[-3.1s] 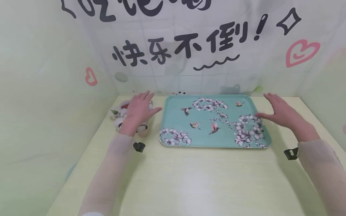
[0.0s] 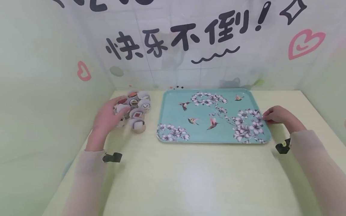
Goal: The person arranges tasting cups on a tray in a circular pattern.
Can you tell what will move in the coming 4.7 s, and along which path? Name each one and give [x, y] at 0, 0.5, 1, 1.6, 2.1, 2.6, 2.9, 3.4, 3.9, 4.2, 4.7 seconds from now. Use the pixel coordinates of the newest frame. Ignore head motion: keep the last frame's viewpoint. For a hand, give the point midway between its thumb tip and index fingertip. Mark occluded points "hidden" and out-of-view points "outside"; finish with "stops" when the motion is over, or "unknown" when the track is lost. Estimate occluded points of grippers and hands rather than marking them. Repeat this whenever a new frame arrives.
small white cup with a black piece inside: [117, 121] [117, 121] [117, 121] [118, 121] [118, 121] [118, 120] [118, 121] [118, 121] [119, 120] [119, 118] [119, 113]
left hand: [122, 102] [107, 104] [106, 114] [110, 118] [111, 117] [112, 117] [112, 117] [112, 118] [113, 116] [113, 114] [113, 109]

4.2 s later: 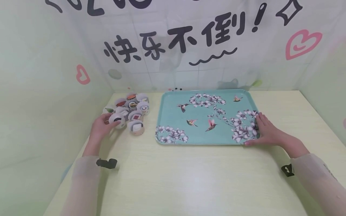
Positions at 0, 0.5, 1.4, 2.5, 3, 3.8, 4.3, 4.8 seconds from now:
small white cup with a black piece inside: [117, 121] [118, 115] [128, 107] [154, 98] [170, 94] [198, 91] [203, 93] [203, 95]
left hand: [111, 116] [112, 112] [123, 103] [149, 95] [165, 91] [194, 89] [198, 91] [198, 92]

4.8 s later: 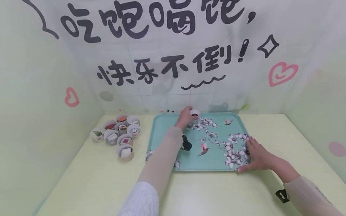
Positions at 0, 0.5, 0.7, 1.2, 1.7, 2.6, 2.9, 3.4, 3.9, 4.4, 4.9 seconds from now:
left hand: [190, 112] [189, 108] [189, 105] [188, 101] [179, 105] [134, 122] [120, 130] [117, 140] [115, 145] [116, 149] [119, 150]

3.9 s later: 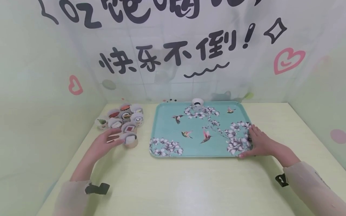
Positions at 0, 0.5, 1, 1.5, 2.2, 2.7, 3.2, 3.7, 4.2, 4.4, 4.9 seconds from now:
small pinkish cup with a white cube inside: [130, 140] [129, 140] [130, 139] [130, 140] [132, 141] [134, 139] [138, 134] [145, 130] [156, 123] [162, 120] [178, 114]
left hand: [118, 134] [120, 137] [123, 139] [124, 139] [125, 139] [126, 136] [130, 133] [138, 128] [149, 122] [156, 119] [171, 112]

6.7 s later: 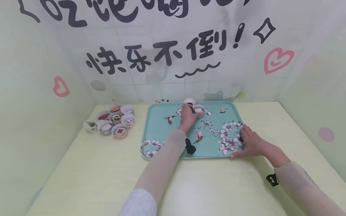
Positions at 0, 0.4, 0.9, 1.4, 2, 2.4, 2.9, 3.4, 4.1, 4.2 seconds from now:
left hand: [191, 110] [190, 109] [187, 108] [180, 105] [173, 105] [167, 106] [156, 109] [142, 112] [120, 119] [117, 121]

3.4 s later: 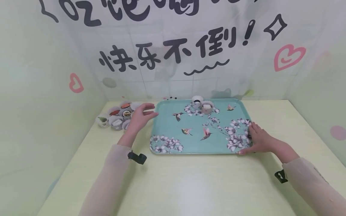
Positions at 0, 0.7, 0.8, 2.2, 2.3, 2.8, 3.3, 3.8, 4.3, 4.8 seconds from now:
small pinkish cup with a red-and-white square inside: [126, 125] [126, 125] [126, 125] [129, 127] [129, 127] [129, 127] [131, 127] [137, 122] [152, 116] [169, 114]
left hand: [151, 109] [130, 115] [128, 117] [124, 128] [124, 127] [123, 126] [125, 126] [131, 121] [146, 115] [163, 113]

